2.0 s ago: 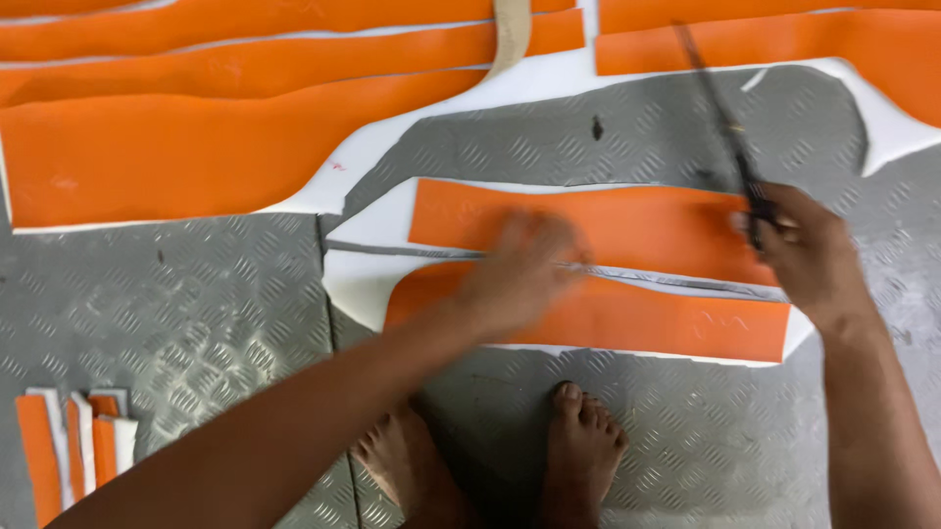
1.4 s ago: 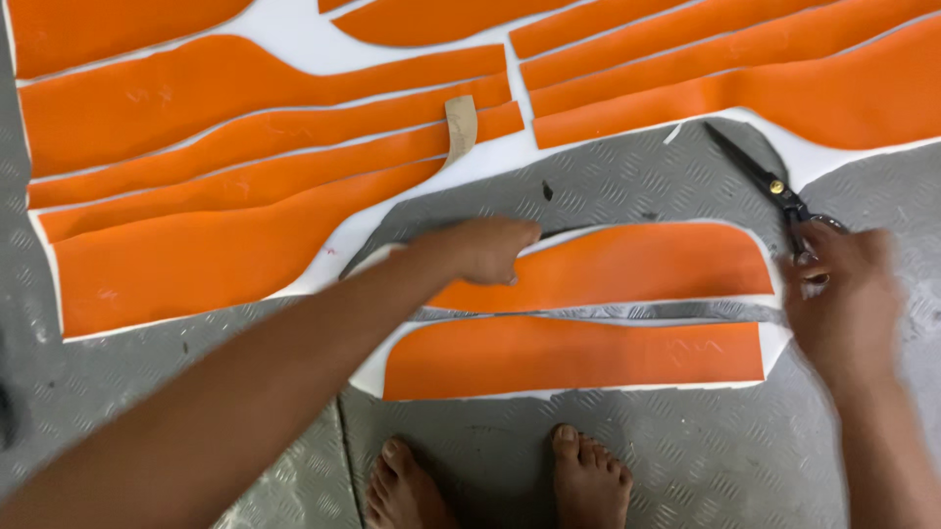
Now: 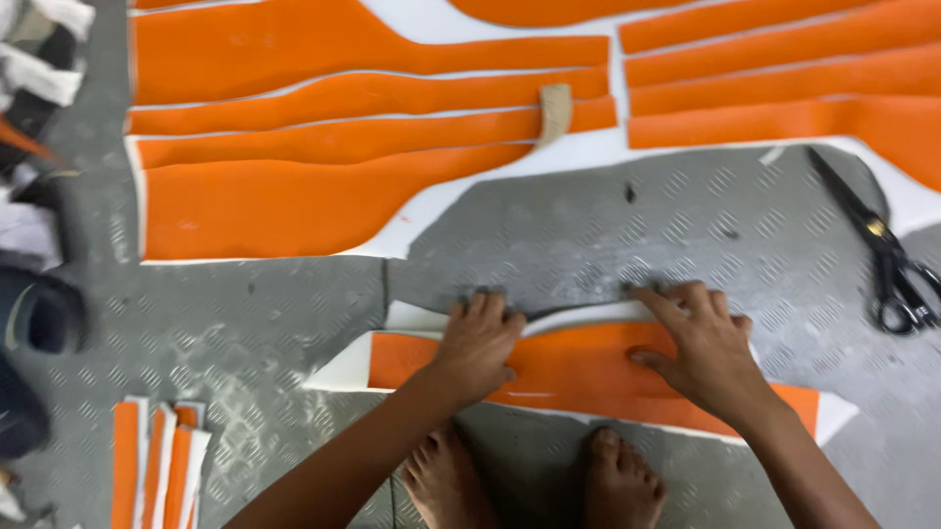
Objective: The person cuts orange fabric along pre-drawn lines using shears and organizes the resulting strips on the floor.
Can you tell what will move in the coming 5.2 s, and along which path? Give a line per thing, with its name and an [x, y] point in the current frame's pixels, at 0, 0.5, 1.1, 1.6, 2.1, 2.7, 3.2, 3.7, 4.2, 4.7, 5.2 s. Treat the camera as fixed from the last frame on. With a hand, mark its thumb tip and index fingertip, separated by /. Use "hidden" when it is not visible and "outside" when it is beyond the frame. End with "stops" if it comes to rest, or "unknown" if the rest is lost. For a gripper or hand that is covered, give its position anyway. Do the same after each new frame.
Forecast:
short orange strip with white backing: [588, 373] [382, 358] [178, 440] [178, 440] [178, 440] [178, 440] hidden hidden hidden hidden hidden
short orange strip with white backing: [419, 357] [391, 384] outside hidden hidden hidden hidden hidden hidden hidden hidden
long tapered orange fabric piece: [309, 209] [309, 209] [309, 209] [309, 209] [309, 209] [349, 193] [364, 210] [353, 210] [368, 193] [347, 198] [347, 198]
left hand: [511, 376]/[517, 323] [286, 436]/[287, 352] [465, 450]/[450, 434] [296, 390]/[288, 365] [436, 208]/[467, 167] [476, 193]/[490, 151] [500, 178]/[494, 168] [505, 176]/[497, 163] [631, 148]/[639, 90] [646, 123]/[652, 59] [650, 102]/[655, 45]
right hand: [633, 362]/[636, 293] [647, 319]/[653, 282] [653, 289]/[651, 261] [643, 253]/[639, 206] [589, 186]/[557, 137] [682, 201]/[660, 173] [645, 187]/[653, 179] [652, 165]/[663, 163] [806, 217]/[817, 212] [929, 396]/outside [907, 396]/outside

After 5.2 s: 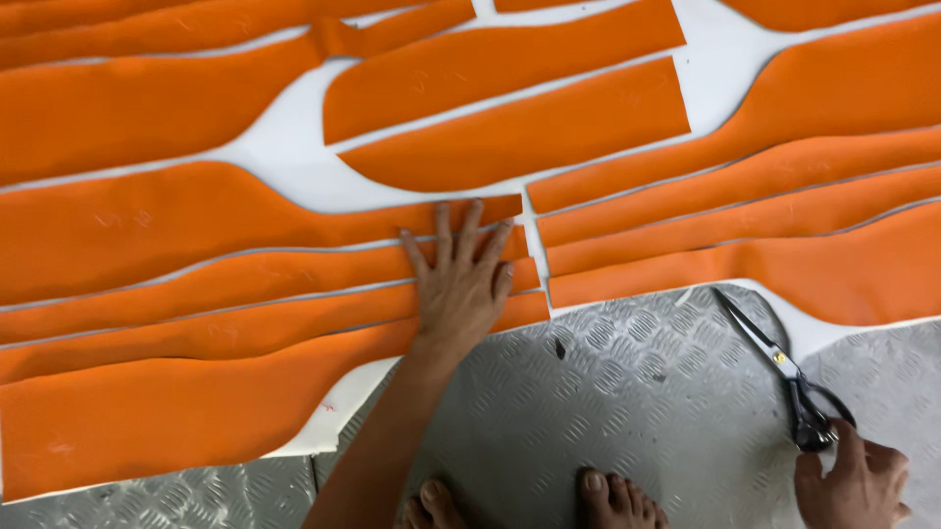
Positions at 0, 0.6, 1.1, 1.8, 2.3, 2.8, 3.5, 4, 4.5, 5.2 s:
black tailor's shears: [784, 364] [751, 399] [565, 438] [547, 431] [527, 399] [515, 360] [500, 323] [501, 317] [512, 266] [532, 204]
left hand: [511, 267]/[502, 223] [517, 272]/[494, 220] [510, 285]/[502, 240] [505, 287]/[497, 242] [504, 282]/[495, 238] [505, 278]/[497, 233] [500, 268]/[489, 223] [503, 259]/[490, 215] [457, 253]/[460, 218] [467, 275]/[451, 236]
right hand: [811, 461]/[844, 434] [763, 470]/[766, 448] [612, 504]/[591, 483] [586, 490]/[559, 476] [560, 453]/[544, 438] [553, 406]/[537, 398] [543, 352]/[529, 350] [567, 332]/[547, 338] [585, 282]/[569, 292] [644, 226]/[621, 224]

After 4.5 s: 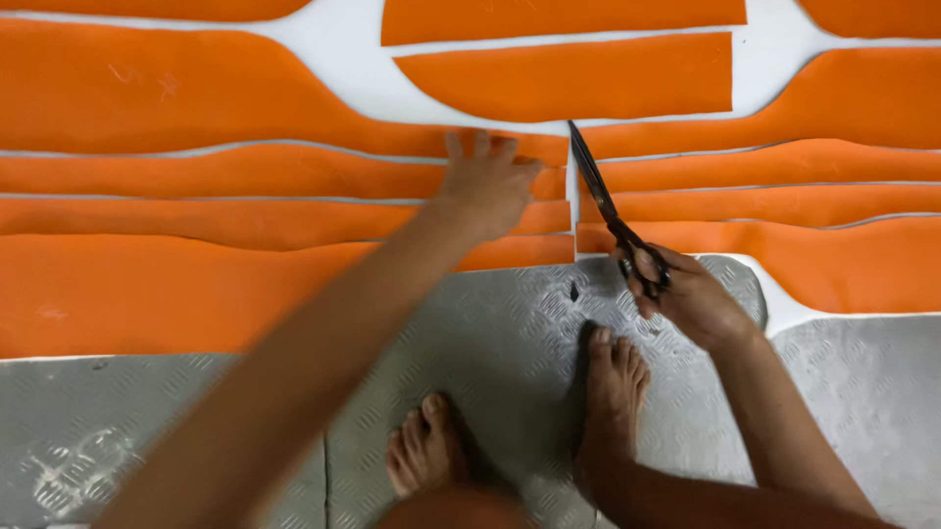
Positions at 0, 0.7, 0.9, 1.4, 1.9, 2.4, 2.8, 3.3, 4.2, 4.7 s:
black tailor's shears: [610, 213] [618, 192] [602, 179] [576, 164] [549, 152] [502, 148] [466, 160] [411, 166] [358, 165] [360, 163]
left hand: [524, 202]/[530, 170] [523, 228]/[514, 187] [522, 225]/[514, 185] [527, 225]/[516, 185] [523, 219]/[515, 182] [373, 174]/[321, 152] [374, 187]/[322, 167] [372, 191]/[321, 172] [371, 194]/[314, 172] [360, 193]/[311, 173]
right hand: [643, 253]/[618, 263] [693, 217]/[665, 214] [680, 188]/[656, 189] [635, 176]/[616, 175] [604, 164]/[594, 163] [557, 164]/[547, 163] [525, 172]/[515, 179] [464, 190]/[466, 198] [400, 195]/[396, 204] [403, 180]/[410, 198]

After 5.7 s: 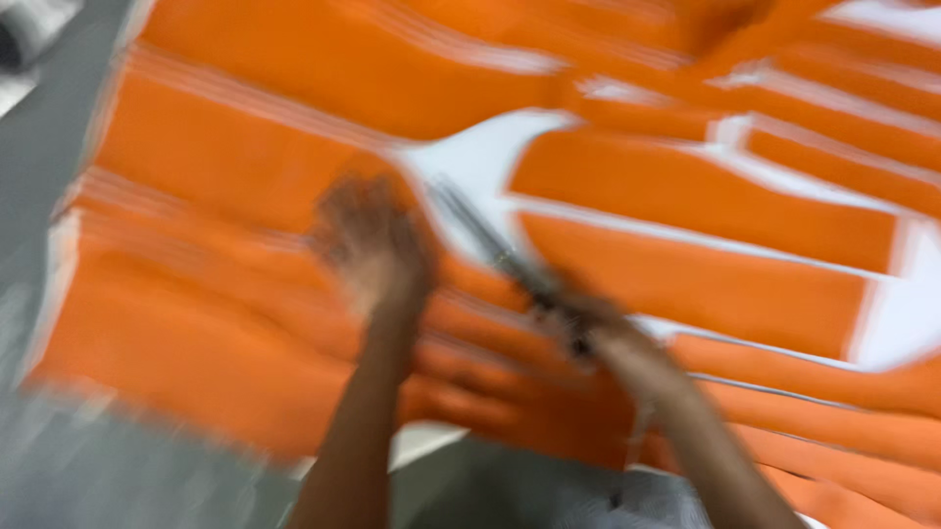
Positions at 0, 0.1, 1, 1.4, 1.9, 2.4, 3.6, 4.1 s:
black tailor's shears: [507, 260] [517, 265] [486, 238] [478, 232] [445, 217] [374, 201] [201, 177] [133, 146]
left hand: [410, 217]/[374, 178] [410, 210]/[372, 169] [408, 215]/[374, 178] [402, 232]/[365, 196] [394, 253]/[356, 219] [387, 265]/[350, 228] [371, 282]/[333, 245] [373, 282]/[336, 245]
right hand: [563, 311]/[539, 316] [563, 316]/[540, 317] [534, 298]/[512, 294] [525, 274]/[512, 283] [512, 254]/[500, 265] [438, 222]/[434, 240] [276, 202]/[285, 217] [197, 175]/[220, 191]

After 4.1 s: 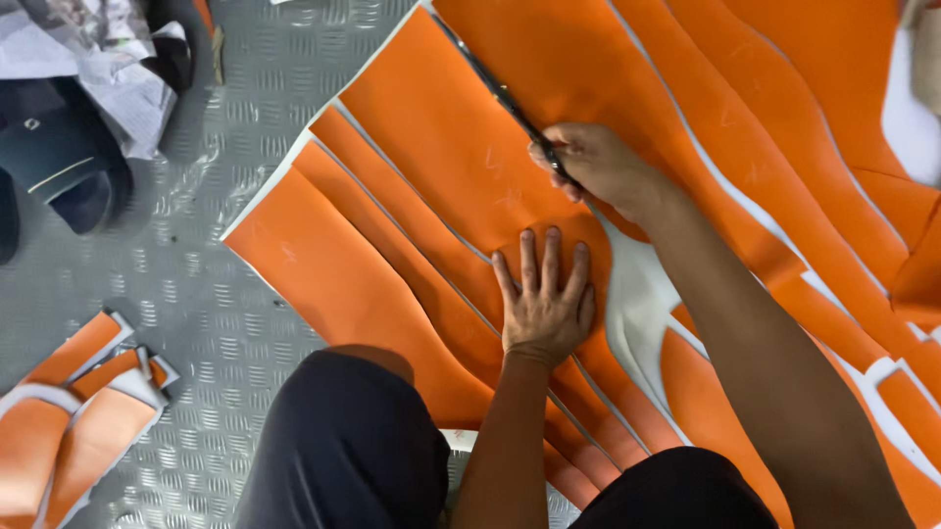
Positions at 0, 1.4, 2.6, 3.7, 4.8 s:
black tailor's shears: [504, 98] [656, 188] outside outside outside
left hand: [588, 290]/[579, 246] [606, 276]/[597, 228] [812, 522]/[828, 467] [798, 502]/[803, 443] [750, 341]/[724, 331]
right hand: [536, 146]/[538, 164] [650, 225]/[641, 211] outside outside outside

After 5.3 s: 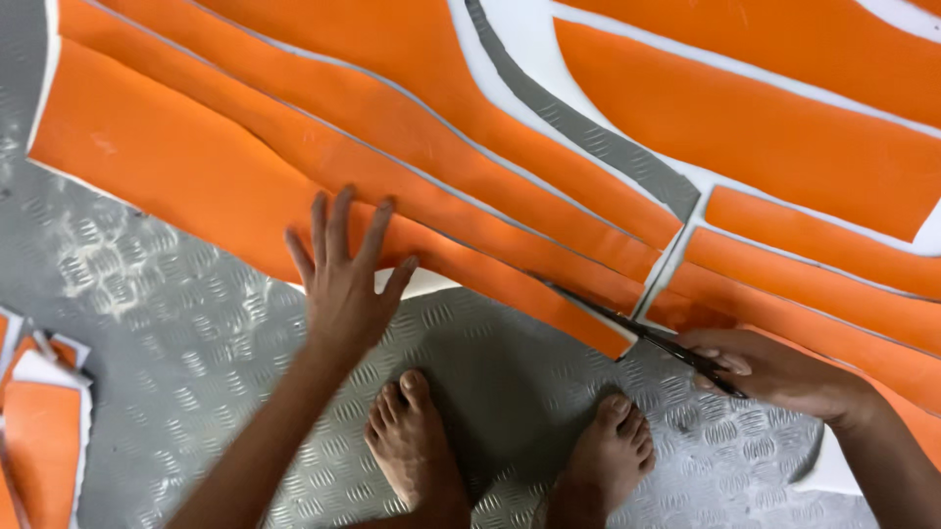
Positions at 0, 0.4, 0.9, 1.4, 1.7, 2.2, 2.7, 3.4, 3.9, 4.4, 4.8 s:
black tailor's shears: [640, 331] [628, 323] [574, 297] [539, 287] [528, 275] [499, 272] [478, 262] [408, 252] [398, 257] [394, 255] [376, 257]
long tapered orange fabric piece: [279, 220] [281, 226] [285, 219] [286, 217] [293, 216] [303, 221] [312, 228] [310, 224] [303, 213] [317, 226] [300, 220]
left hand: [413, 264]/[390, 203] [412, 266]/[370, 211] [412, 265]/[372, 210] [407, 268]/[366, 212] [402, 265]/[353, 209] [320, 226]/[262, 182] [318, 232]/[265, 188] [313, 232]/[256, 185] [310, 235]/[248, 189] [291, 236]/[241, 192] [267, 232]/[232, 192]
right hand: [705, 368]/[684, 349] [698, 366]/[667, 335] [659, 342]/[630, 313] [607, 333]/[584, 307] [590, 324]/[578, 309] [561, 322]/[547, 296] [544, 313]/[523, 290] [472, 316]/[460, 310] [469, 313]/[445, 308] [457, 308]/[432, 299] [437, 314]/[420, 301]

